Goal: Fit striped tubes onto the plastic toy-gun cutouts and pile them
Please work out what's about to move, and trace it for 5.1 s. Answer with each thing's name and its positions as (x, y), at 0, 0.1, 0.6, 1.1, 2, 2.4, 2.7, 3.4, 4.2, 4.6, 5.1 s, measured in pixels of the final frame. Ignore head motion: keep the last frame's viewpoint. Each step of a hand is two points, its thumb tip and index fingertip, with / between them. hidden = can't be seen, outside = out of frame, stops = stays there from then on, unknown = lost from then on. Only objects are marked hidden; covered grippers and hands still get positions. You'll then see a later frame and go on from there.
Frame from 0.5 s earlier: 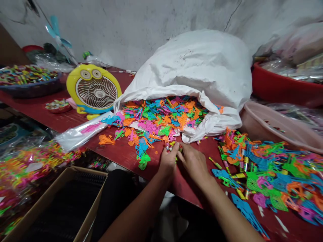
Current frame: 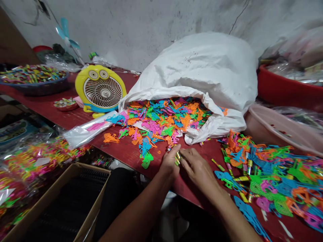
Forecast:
bunch of striped tubes: (177, 157) (178, 159) (185, 164) (181, 171) (162, 151) (167, 153) (176, 155) (175, 155) (182, 159) (185, 163) (188, 164)
green toy-gun cutouts: hidden hidden hidden hidden (171, 143) (186, 151) (190, 154) (193, 155) (202, 171) (203, 171) (211, 170)
left hand: (182, 145)/(180, 147) (183, 148)/(181, 148) (195, 177)/(198, 166) unknown
right hand: (182, 159)/(178, 154) (184, 163)/(180, 153) (185, 174)/(182, 152) (180, 174)/(174, 157) (177, 143)/(175, 141) (189, 157)/(190, 158) (189, 161)/(192, 168) (198, 163)/(199, 162) (209, 174)/(200, 159) (209, 176)/(205, 170) (209, 173)/(210, 177)

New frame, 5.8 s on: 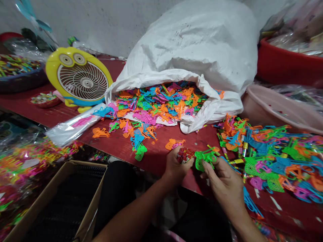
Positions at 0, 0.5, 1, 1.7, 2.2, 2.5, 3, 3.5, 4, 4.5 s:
bunch of striped tubes: (185, 155) (192, 160) (161, 148) (172, 149) (178, 150) (181, 152) (182, 154) (187, 160) (186, 158) (155, 151)
orange and pink toy-gun cutouts: (174, 144) (174, 144) (174, 144) (188, 149) (200, 161) (208, 156) (202, 155) (204, 159) (207, 157) hidden
left hand: (195, 159)/(188, 160) (193, 164)/(192, 162) (172, 148)/(167, 148) (182, 150)/(178, 151) (192, 155)/(189, 156) (195, 157)/(188, 153) (192, 158)/(186, 159) (189, 164)/(189, 161) (192, 162)/(189, 158) (165, 151)/(164, 146)
right hand: (204, 164)/(208, 172) (212, 158)/(214, 166) (210, 141)/(208, 131) (193, 156)/(193, 146) (202, 161)/(195, 153) (205, 156)/(203, 161) (198, 156)/(199, 165) (198, 157)/(198, 166) (207, 154)/(207, 164) (188, 134)/(183, 124)

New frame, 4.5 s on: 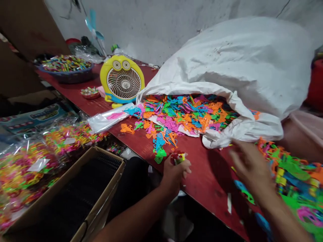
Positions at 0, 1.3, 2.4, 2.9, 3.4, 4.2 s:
bunch of striped tubes: (178, 158) (195, 160) (199, 165) (202, 170) (192, 156) (189, 154)
blue and orange toy-gun cutouts: hidden (212, 175) (224, 168) (222, 165) (321, 164) hidden
left hand: (189, 162)/(186, 156) (207, 169)/(203, 169) (213, 170)/(207, 170) (210, 173)/(209, 171) (205, 161)/(201, 160) (199, 155)/(195, 154)
right hand: (215, 150)/(211, 138) (218, 175)/(211, 164) (218, 174)/(220, 176) (216, 171)/(216, 175) (314, 166)/outside unknown

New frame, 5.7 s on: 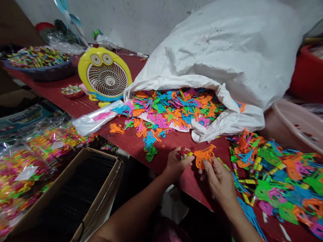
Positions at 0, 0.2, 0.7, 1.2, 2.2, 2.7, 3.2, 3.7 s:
bunch of striped tubes: (184, 153) (185, 155) (186, 157) (176, 148) (176, 148) (183, 153) (184, 154) (186, 154)
orange toy-gun cutout: (204, 157) (204, 157) (216, 154) hidden hidden hidden hidden hidden
orange toy-gun cutout: hidden hidden hidden hidden (191, 143) (208, 156) (196, 153) (210, 152)
left hand: (195, 157)/(191, 155) (195, 158)/(191, 158) (195, 159)/(192, 155) (188, 147)/(185, 146) (187, 149)/(186, 154) (192, 155)/(188, 152) (194, 159)/(191, 157) (196, 156)/(191, 154)
right hand: (204, 162)/(204, 169) (204, 162)/(204, 170) (218, 157)/(217, 165) (226, 130)/(223, 131) (193, 157)/(192, 158) (208, 157)/(209, 156) (198, 156)/(200, 154) (203, 156)/(208, 155)

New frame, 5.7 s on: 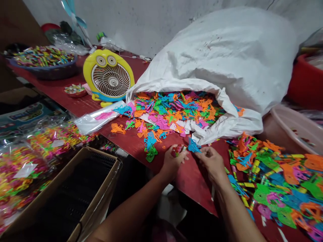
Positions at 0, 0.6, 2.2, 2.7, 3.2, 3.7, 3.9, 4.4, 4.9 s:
bunch of striped tubes: (177, 151) (184, 153) (174, 148) (174, 149) (182, 155) (183, 155) (184, 155) (181, 154) (180, 146)
blue toy-gun cutout: (194, 147) (204, 153) (309, 160) (309, 160) (309, 160) (309, 160) (309, 160) (309, 160) hidden
pink and orange toy-gun cutouts: hidden hidden hidden (187, 131) (206, 150) (203, 150) (202, 151) (237, 148) outside
left hand: (188, 151)/(186, 151) (194, 155)/(192, 154) (186, 144)/(185, 148) (186, 146)/(184, 146) (193, 155)/(191, 152) (194, 156)/(191, 152) (193, 156)/(190, 154) (191, 152)/(188, 153) (188, 148)/(185, 145)
right hand: (195, 151)/(201, 153) (199, 159)/(197, 158) unknown

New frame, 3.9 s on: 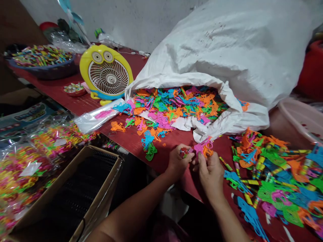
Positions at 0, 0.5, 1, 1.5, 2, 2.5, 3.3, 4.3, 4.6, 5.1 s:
bunch of striped tubes: (184, 153) (182, 151) (180, 144) (180, 145) (181, 146) (186, 150) (190, 155) (176, 146) (178, 149) (177, 149)
pink and orange toy-gun cutouts: (203, 148) (241, 145) outside outside hidden hidden hidden hidden hidden hidden
pink and blue toy-gun cutouts: hidden hidden hidden (217, 120) (195, 149) (211, 147) (210, 149) outside hidden hidden
left hand: (194, 154)/(191, 151) (191, 150)/(189, 150) (188, 145)/(186, 143) (189, 144)/(186, 146) (193, 148)/(189, 152) (195, 151)/(195, 149) (200, 156)/(200, 153) (185, 146)/(183, 142) (188, 148)/(187, 145) (183, 145)/(185, 145)
right hand: (200, 155)/(201, 159) (241, 151)/(242, 155) (224, 129)/(220, 125) (213, 122)/(218, 124) (196, 155)/(197, 150) (208, 154)/(206, 159) (206, 155)/(205, 163) (314, 143)/(322, 140) (202, 111)/(204, 108) (182, 85)/(189, 84)

